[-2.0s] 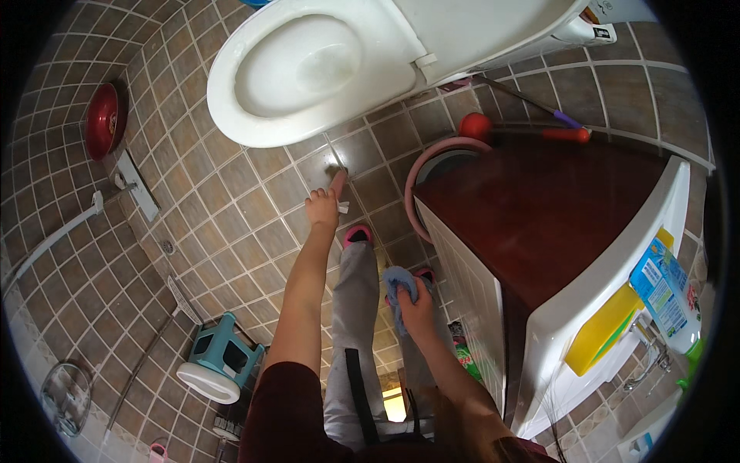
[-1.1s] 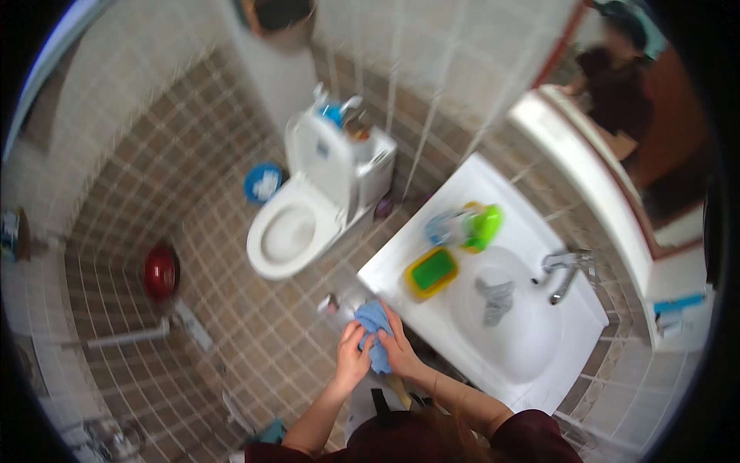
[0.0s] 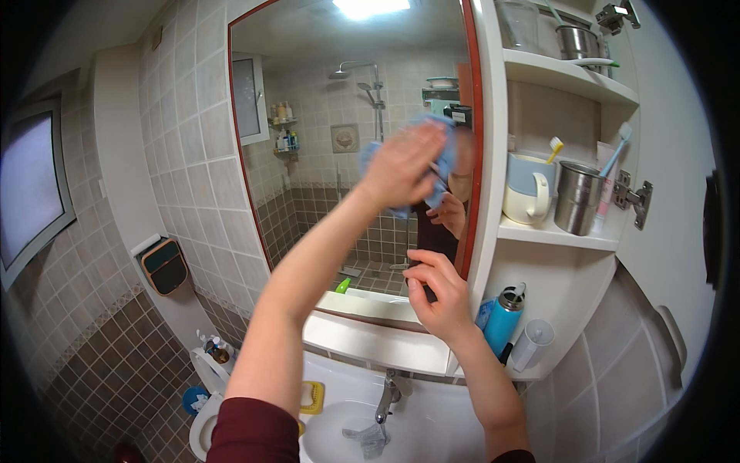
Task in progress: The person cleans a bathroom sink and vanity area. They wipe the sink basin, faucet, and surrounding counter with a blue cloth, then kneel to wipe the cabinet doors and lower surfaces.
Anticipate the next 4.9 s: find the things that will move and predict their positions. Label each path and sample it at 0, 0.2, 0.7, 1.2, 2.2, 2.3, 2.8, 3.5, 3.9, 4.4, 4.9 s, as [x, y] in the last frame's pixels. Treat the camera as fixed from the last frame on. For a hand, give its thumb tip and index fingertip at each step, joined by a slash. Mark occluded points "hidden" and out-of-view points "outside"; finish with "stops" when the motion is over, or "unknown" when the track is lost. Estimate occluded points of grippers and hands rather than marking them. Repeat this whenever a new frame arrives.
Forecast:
blue cloth: [407, 166] [282, 103] [352, 26] [317, 156] [432, 304] [365, 296] [373, 319] [316, 320] [365, 340] [394, 352] [279, 320]
left hand: [423, 159]/[430, 122] [305, 84]/[285, 66] [357, 13]/[356, 2] [334, 152]/[315, 125] [438, 314]/[448, 292] [374, 304]/[370, 281] [398, 312]/[362, 300] [308, 316]/[308, 314] [367, 349]/[363, 334] [377, 368]/[383, 352] [269, 333]/[268, 316]
right hand: [414, 280]/[413, 274] [417, 265]/[416, 258] [406, 235]/[402, 230] [402, 299]/[400, 295] [414, 387]/[413, 384] [416, 391]/[413, 388] [421, 400]/[418, 399] [401, 402]/[398, 401] [409, 411]/[407, 411] [425, 410]/[421, 412] [365, 398]/[362, 396]

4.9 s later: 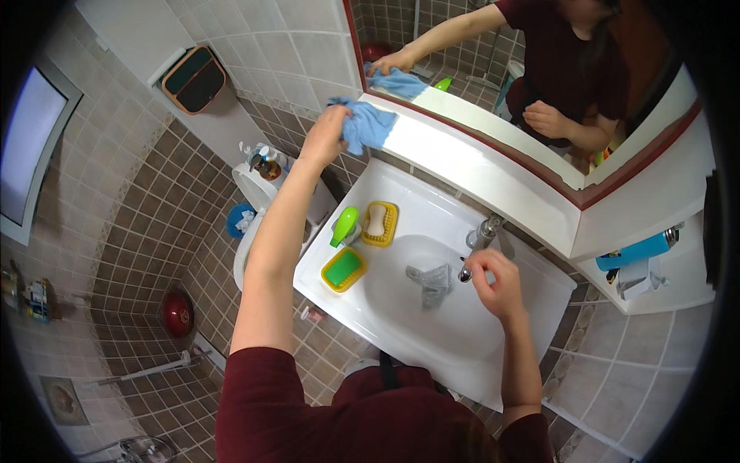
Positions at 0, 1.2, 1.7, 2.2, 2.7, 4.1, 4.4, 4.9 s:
blue cloth: [362, 124] [389, 115] [414, 151] [529, 218] [463, 264] [521, 289] stops
left hand: [346, 141]/[347, 118] [395, 139]/[394, 119] [429, 176]/[436, 131] [544, 252]/[560, 244] [489, 275]/[482, 258] [278, 374]/[271, 365] [229, 381]/[226, 374] [184, 337]/[180, 328]
right hand: [477, 264]/[474, 261] [406, 107]/[408, 123] [532, 253]/[519, 268] [530, 320]/[519, 329] [502, 314]/[505, 298] [353, 334]/[350, 316] [251, 346]/[244, 331] [208, 303]/[202, 290]

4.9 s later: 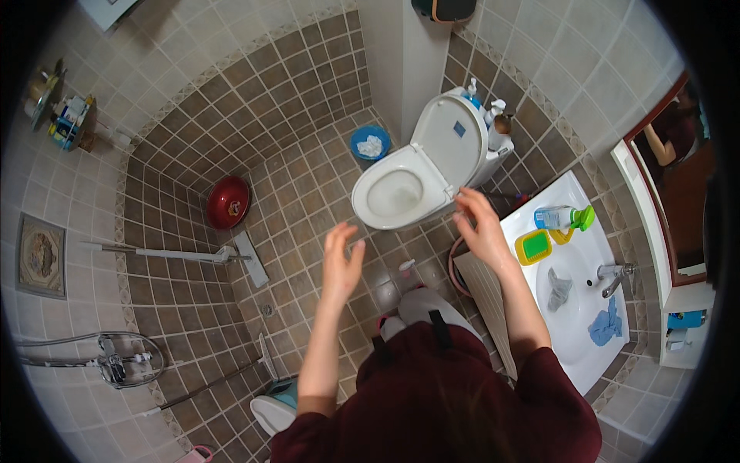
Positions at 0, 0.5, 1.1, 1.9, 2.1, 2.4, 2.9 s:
white paper towel roll: hidden hidden outside [374, 44] [361, 47] [377, 56] [391, 118]
left hand: [361, 244]/[354, 230] [414, 22]/[410, 0] outside [358, 50]/[374, 53] [350, 59]/[368, 64] [377, 53]/[384, 57] [386, 118]/[395, 97]
right hand: [458, 220]/[458, 201] [468, 116]/[469, 96] [454, 55]/[453, 50] [391, 27]/[391, 26] [449, 7]/[448, 8] [403, 47]/[408, 39] [401, 133]/[411, 135]

